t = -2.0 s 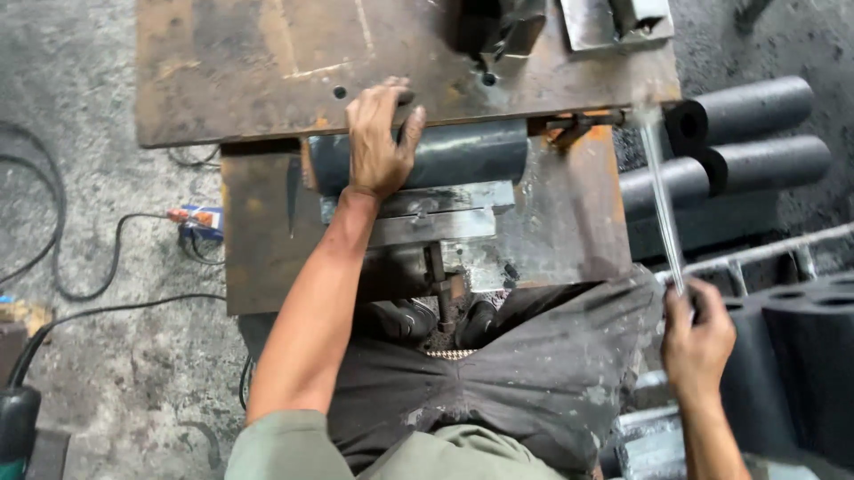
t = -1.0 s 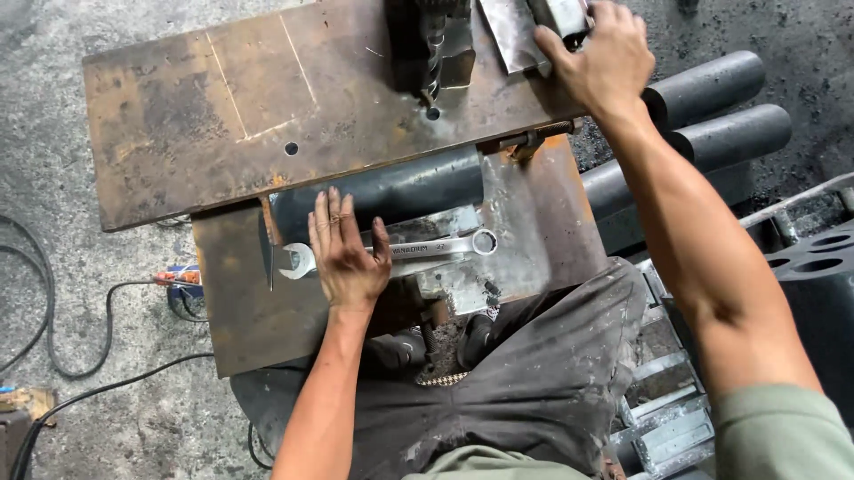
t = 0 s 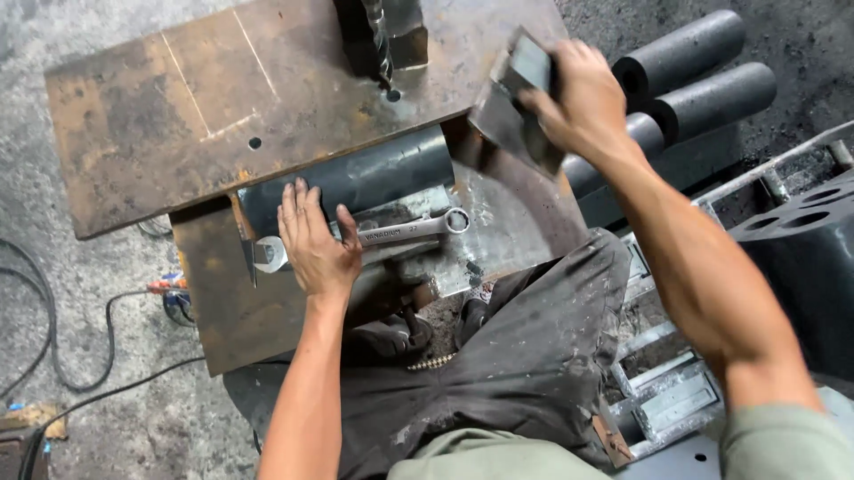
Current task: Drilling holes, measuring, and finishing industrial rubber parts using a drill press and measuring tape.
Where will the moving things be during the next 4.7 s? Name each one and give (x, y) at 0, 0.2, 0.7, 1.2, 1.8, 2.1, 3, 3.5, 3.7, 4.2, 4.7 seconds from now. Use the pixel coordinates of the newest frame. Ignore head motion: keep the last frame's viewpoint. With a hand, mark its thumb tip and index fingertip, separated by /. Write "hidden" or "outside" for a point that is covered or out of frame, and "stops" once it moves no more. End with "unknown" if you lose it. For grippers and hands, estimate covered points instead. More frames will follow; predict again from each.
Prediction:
steel plate with square tube: (518, 100) (533, 159) (468, 161) (456, 147) (435, 158) stops
steel clamping bolt: (506, 101) (506, 101) (506, 101) (506, 101) (524, 85) (515, 89) (499, 119) (497, 127) (495, 125) (491, 126) (487, 123)
left hand: (340, 209)/(314, 188) (342, 206)/(315, 187) (340, 205)/(314, 187) (339, 206)/(313, 188) (326, 230)/(292, 214) (323, 234)/(292, 217) (314, 232)/(286, 216) stops
right hand: (524, 99)/(547, 51) (546, 185)/(543, 145) (479, 183)/(484, 144) (461, 137)/(466, 139) (555, 63)/(555, 82) (548, 61)/(537, 67) (515, 108)/(518, 130) (510, 110)/(508, 133) (511, 111)/(506, 128) (507, 109)/(502, 129) (499, 117)/(505, 131)

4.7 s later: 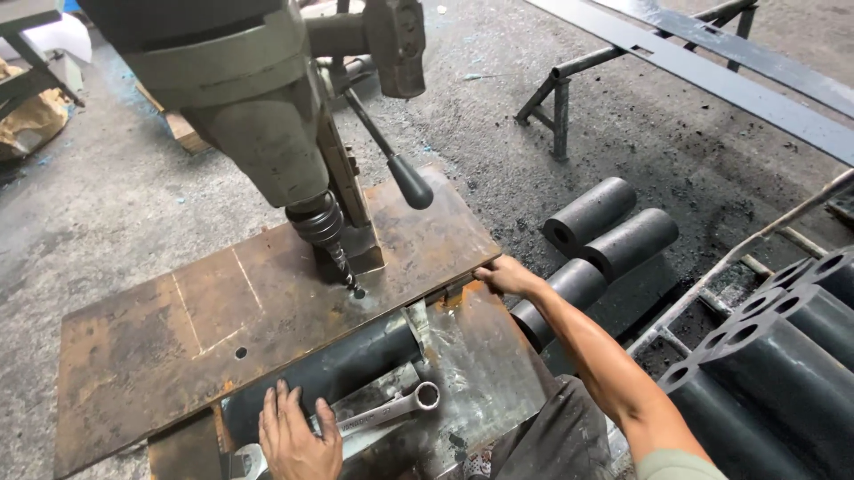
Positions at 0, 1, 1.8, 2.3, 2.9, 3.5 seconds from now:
silver combination wrench: (342, 428) (342, 428) (369, 418) (504, 416) (560, 317) (525, 299)
steel plate with square tube: (419, 327) (419, 327) (419, 327) (419, 327) (442, 302) (444, 297)
left hand: (321, 401)/(297, 389) (321, 398)/(298, 387) (316, 404)/(301, 392) (352, 393)/(328, 375) (442, 324)/(422, 286) (441, 321)/(417, 280)
right hand: (476, 272)/(484, 281) (472, 267)/(468, 264) (444, 418)/(414, 397) (567, 442)/(555, 421) (589, 352)/(590, 349) (546, 324)/(545, 323)

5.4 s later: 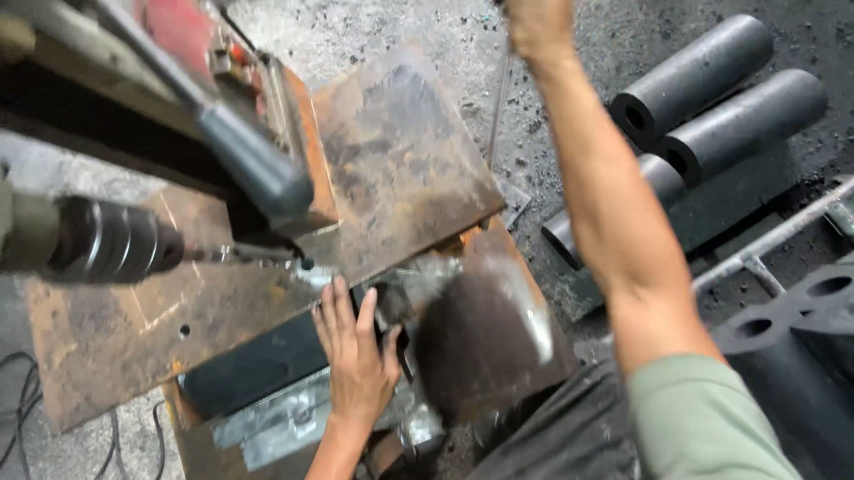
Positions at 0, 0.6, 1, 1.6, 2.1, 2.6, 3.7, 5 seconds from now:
silver combination wrench: (499, 107) (512, 181) (552, 245) (583, 196) (555, 107) hidden outside (480, 477)
steel plate with square tube: (392, 309) (398, 289) (382, 281) (377, 282) (372, 281) (385, 279) stops
steel clamping bolt: (470, 236) (480, 232) (476, 207) (435, 223) stops
left hand: (392, 327)/(365, 291) (400, 315)/(375, 275) (384, 309)/(357, 270) (380, 306)/(348, 273) (381, 305)/(341, 275) (345, 396)/(316, 383) (393, 441)/(417, 440) (388, 454)/(409, 442)
right hand: outside (516, 158)/(518, 161) (603, 273)/(604, 297) (655, 173)/(655, 188) outside/(629, 21) unknown

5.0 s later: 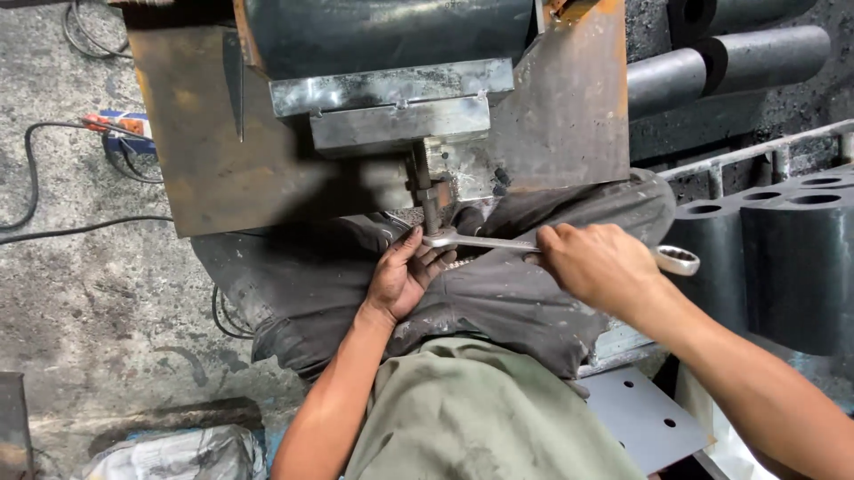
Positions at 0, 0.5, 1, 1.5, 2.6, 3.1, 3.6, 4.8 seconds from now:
silver combination wrench: (547, 248) (508, 232) (549, 258) (489, 238) (510, 247) (559, 262) (534, 275) (549, 271)
steel clamping bolt: (426, 193) (424, 202) (420, 196) (430, 209) (439, 206) (432, 205) (420, 206) (423, 201)
left hand: (413, 231)/(436, 228) (404, 231)/(439, 228) (398, 227)/(448, 235) (403, 234)/(440, 233) (413, 234)/(450, 230) (414, 234)/(459, 238) (411, 239)/(447, 240) (415, 238)/(449, 235)
right hand: (544, 254)/(559, 245) (521, 237)/(532, 223) (563, 279)/(547, 242) (510, 242)/(516, 231) (523, 251)/(535, 239) (574, 274)/(575, 254) (550, 298)/(534, 257) (598, 294)/(575, 253)

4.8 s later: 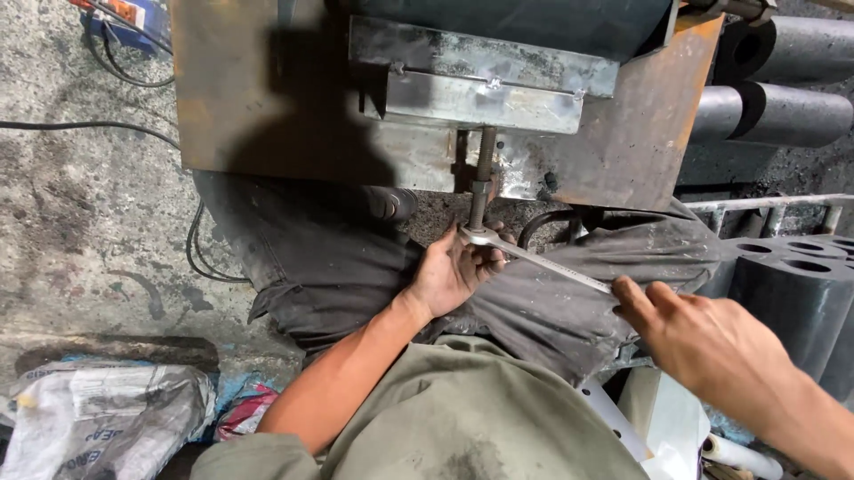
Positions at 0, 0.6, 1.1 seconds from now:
silver combination wrench: (600, 287) (554, 244) (606, 297)
right hand: (650, 322)/(632, 275) (593, 252)/(586, 236) (645, 331)/(647, 299)

